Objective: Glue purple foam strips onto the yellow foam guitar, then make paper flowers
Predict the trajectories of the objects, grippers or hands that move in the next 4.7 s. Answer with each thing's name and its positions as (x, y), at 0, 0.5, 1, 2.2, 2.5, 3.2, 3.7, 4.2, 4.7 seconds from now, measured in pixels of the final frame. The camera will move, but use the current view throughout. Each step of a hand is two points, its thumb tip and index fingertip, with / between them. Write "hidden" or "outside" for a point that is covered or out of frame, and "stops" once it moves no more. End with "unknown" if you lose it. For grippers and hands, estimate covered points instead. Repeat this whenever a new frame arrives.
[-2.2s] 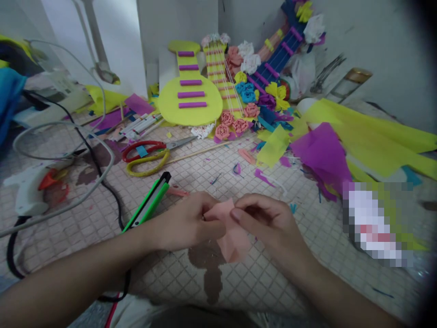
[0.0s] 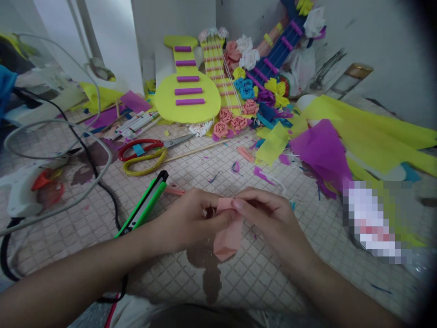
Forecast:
left hand: (237, 214)/(232, 231) (237, 215)/(230, 232) (236, 216)/(224, 234) (235, 211)/(228, 231) (234, 209)/(226, 219) (233, 201)/(236, 205) (235, 203)/(235, 201) (234, 204)/(235, 201) (235, 207)/(235, 202)

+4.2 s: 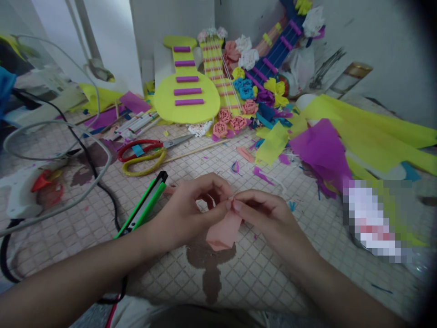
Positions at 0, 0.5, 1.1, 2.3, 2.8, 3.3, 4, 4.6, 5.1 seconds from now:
pink crepe paper piece: (225, 230) (227, 229) (229, 227) (230, 225) (232, 225) (227, 220) (223, 219) (218, 252) (217, 220)
left hand: (234, 204)/(234, 201) (234, 208)/(235, 202) (235, 206)/(235, 215) (234, 205)/(232, 212) (238, 204)/(238, 209) (237, 203)/(236, 210) (213, 166)/(217, 173) (199, 264)/(206, 251) (200, 228)/(204, 229)
right hand: (232, 204)/(230, 205) (233, 203)/(231, 208) (236, 201)/(234, 206) (236, 202)/(236, 207) (240, 197)/(238, 201) (243, 194)/(238, 194) (250, 224)/(240, 228) (246, 253)/(237, 256) (232, 225)/(225, 224)

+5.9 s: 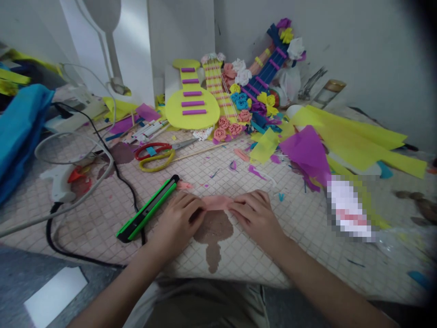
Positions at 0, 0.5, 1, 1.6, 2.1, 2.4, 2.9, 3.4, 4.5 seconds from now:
pink crepe paper piece: (217, 202) (217, 203) (216, 201) (215, 202) (215, 202) (215, 202) (215, 202) (217, 203) (208, 201)
left hand: (205, 212)/(207, 213) (204, 212)/(208, 213) (204, 208)/(206, 211) (205, 206)/(202, 212) (204, 207)/(202, 213) (203, 207)/(201, 212) (203, 206)/(201, 206) (202, 207)/(200, 207) (196, 212)/(198, 209)
right hand: (232, 209)/(227, 210) (232, 209)/(228, 209) (230, 209)/(228, 210) (228, 206)/(229, 211) (230, 206)/(229, 210) (229, 206)/(229, 211) (225, 211)/(209, 209) (230, 214)/(218, 214) (207, 202)/(204, 200)

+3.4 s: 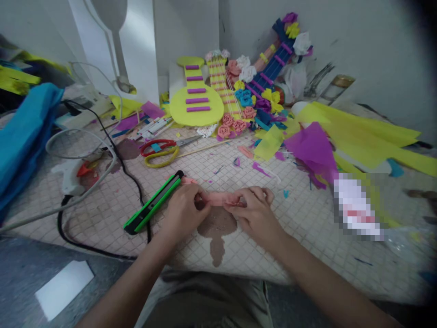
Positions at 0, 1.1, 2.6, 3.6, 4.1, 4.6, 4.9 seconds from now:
pink crepe paper piece: (221, 199) (212, 197) (216, 199) (213, 204) stops
left hand: (206, 202)/(204, 203) (200, 207)/(202, 203) (214, 187)/(219, 187) (205, 212)/(204, 212) (206, 205)/(206, 204) stops
right hand: (234, 210)/(222, 210) (211, 197)/(208, 196) (233, 196)/(228, 198) (230, 201)/(226, 202) (231, 203)/(228, 205) stops

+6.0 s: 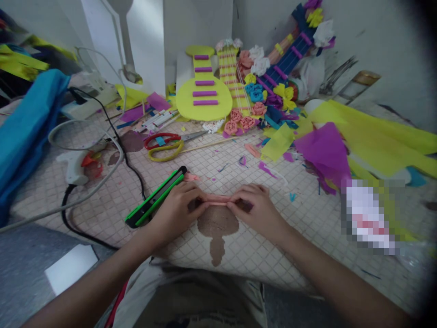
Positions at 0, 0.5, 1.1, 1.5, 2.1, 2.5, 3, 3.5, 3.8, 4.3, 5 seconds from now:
left hand: (207, 204)/(208, 204) (208, 201)/(207, 204) (207, 201)/(206, 204) (206, 201)/(204, 201) (206, 201)/(202, 202) (203, 202)/(202, 202) (204, 201)/(214, 201) (210, 206)/(215, 201) (209, 198)/(213, 199) (209, 201)/(213, 200) (219, 203)/(222, 206)
right hand: (230, 203)/(230, 208) (229, 203)/(231, 207) (230, 202)/(231, 207) (227, 202)/(220, 204) (231, 208)/(220, 210) (237, 205)/(232, 213) (238, 204)/(228, 208) (226, 202)/(221, 202) (227, 198)/(223, 198) (229, 202)/(226, 204) (225, 202)/(223, 204)

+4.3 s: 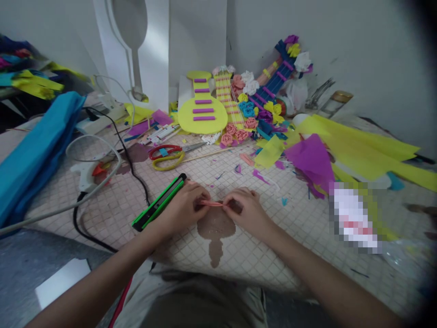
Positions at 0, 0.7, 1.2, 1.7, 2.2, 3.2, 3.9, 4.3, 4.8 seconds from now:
pink crepe paper piece: (214, 204) (219, 206) (219, 197) (227, 189) (226, 189) (224, 187) (228, 182) (227, 185) (229, 187)
folded pink paper strip: (191, 183) (191, 183) (191, 183) (191, 183) (191, 183) (200, 178) (234, 168) (239, 174) (237, 174)
green and black utility knife: (160, 202) (160, 202) (159, 204) (158, 205) (139, 191) hidden (127, 199) stops
left hand: (208, 206)/(212, 205) (217, 207)/(220, 210) (199, 192)/(204, 183) (184, 188)/(187, 173) (156, 188)/(162, 175) (212, 173)/(211, 175) (234, 173)/(233, 175) (236, 177)/(236, 180) (236, 178)/(236, 182)
right hand: (226, 207)/(224, 208) (222, 206)/(221, 208) (232, 200)/(229, 201) (240, 194)/(237, 194) (241, 193)/(238, 195) (238, 187)/(235, 188) (238, 177)/(237, 171) stops

